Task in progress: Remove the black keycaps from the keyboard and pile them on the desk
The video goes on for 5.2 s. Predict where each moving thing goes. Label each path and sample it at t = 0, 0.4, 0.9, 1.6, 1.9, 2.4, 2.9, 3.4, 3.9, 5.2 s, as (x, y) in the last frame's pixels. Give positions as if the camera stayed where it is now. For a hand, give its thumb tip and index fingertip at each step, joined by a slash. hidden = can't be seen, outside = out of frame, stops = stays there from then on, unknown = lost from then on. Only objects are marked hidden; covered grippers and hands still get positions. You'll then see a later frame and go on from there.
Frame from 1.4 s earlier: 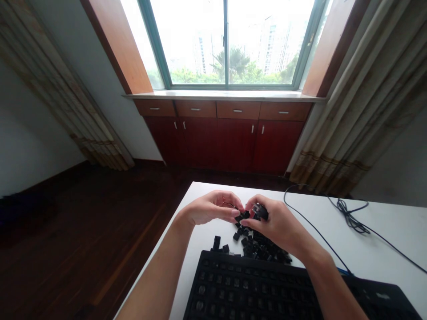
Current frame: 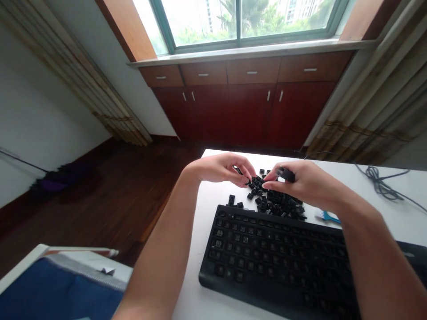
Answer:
black handheld tool: (286, 174) (285, 177) (295, 175) (246, 252) (245, 306) outside outside outside outside (253, 188)
black keycap: (246, 182) (244, 184) (237, 196) (208, 236) (194, 253) (196, 252) (196, 256) (197, 254) (196, 258) (194, 260)
black keycap: (263, 182) (263, 188) (269, 186) (259, 235) (254, 259) (245, 304) (248, 297) (246, 300) (245, 308) (221, 192)
left hand: (249, 184)/(255, 177) (244, 193)/(251, 187) (236, 203)/(244, 198) (193, 257)/(205, 254) (193, 262)/(201, 241) (192, 273)/(208, 255) (196, 266)/(204, 243) (194, 261)/(203, 248) (193, 266)/(198, 256) (191, 270)/(196, 259)
right hand: (265, 185)/(269, 184) (266, 189)/(269, 187) (275, 191)/(267, 181) (234, 249)/(219, 240) (237, 290)/(224, 276) outside/(244, 307) outside/(247, 302) outside/(246, 304) outside/(245, 313) (232, 186)/(241, 189)

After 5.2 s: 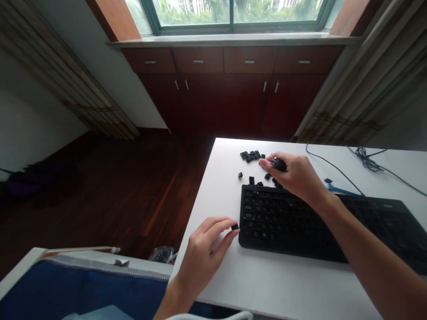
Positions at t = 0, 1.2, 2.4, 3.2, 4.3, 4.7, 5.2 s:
black handheld tool: (279, 164) (321, 137) (311, 144) (311, 147) (308, 149) (325, 144) (300, 175)
left hand: (234, 234)/(237, 225) (260, 205)/(268, 203) (263, 202)/(271, 203) (264, 203)/(272, 203) (260, 203)/(266, 202) (244, 185)/(250, 178) (241, 185)/(249, 180)
right hand: (261, 164)/(265, 167) (298, 133)/(297, 147) (292, 142)/(293, 151) (290, 145)/(293, 154) (289, 148)/(292, 157) (293, 137)/(306, 166) (268, 167)/(283, 196)

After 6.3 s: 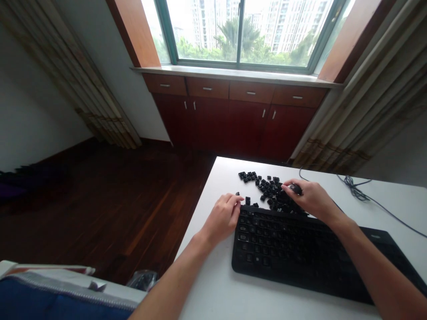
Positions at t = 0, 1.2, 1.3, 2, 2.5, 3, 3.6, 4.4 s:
black handheld tool: (296, 189) (310, 197) (310, 196) (317, 193) stops
left hand: (240, 205)/(246, 203) (261, 190)/(270, 186) (262, 191)/(270, 187) (264, 192)/(269, 188) (265, 192)/(267, 187) (265, 192)/(267, 190) (265, 191)/(268, 190) (268, 186)/(267, 190)
right hand: (283, 188)/(283, 189) (306, 201)/(302, 201) (306, 200)/(303, 201) (312, 198)/(308, 198) stops

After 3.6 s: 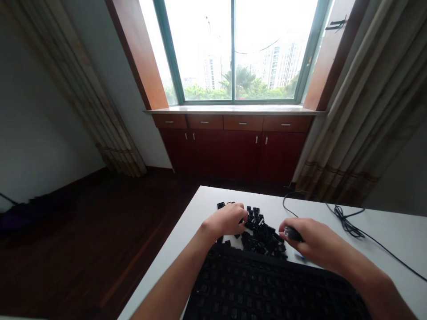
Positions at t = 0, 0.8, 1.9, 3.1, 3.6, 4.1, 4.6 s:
black handheld tool: (293, 234) (293, 232) (290, 223) (299, 215) (318, 224) (308, 225) (292, 220)
black keycap: hidden hidden (261, 201) (281, 219) (307, 229) (299, 233) hidden
black keycap: hidden hidden (256, 205) (264, 212) (264, 210) (269, 218) (272, 218)
left hand: (242, 226)/(245, 224) (244, 219)/(245, 225) (258, 200)/(261, 200) (265, 205)/(264, 200) (263, 207)/(263, 202) (271, 212)/(269, 207) (275, 214)/(272, 209)
right hand: (285, 236)/(282, 238) (287, 235)/(283, 236) (278, 221)/(272, 211) (281, 219)/(283, 217) (308, 228)/(308, 231) (299, 228)/(299, 229) (274, 225)/(275, 217)

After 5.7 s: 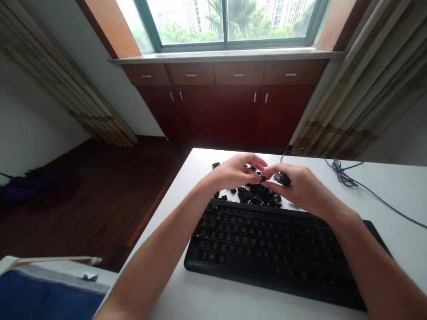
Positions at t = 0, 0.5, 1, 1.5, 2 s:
black handheld tool: (282, 179) (273, 190) (257, 221) stops
black keycap: (263, 179) (253, 188) hidden hidden hidden
left hand: (263, 180)/(267, 168) (239, 190)/(248, 186) (214, 216)/(220, 211) (214, 219)/(221, 211) (212, 210)/(216, 205)
right hand: (267, 183)/(263, 177) (256, 195)/(256, 190) (240, 223)/(242, 220) stops

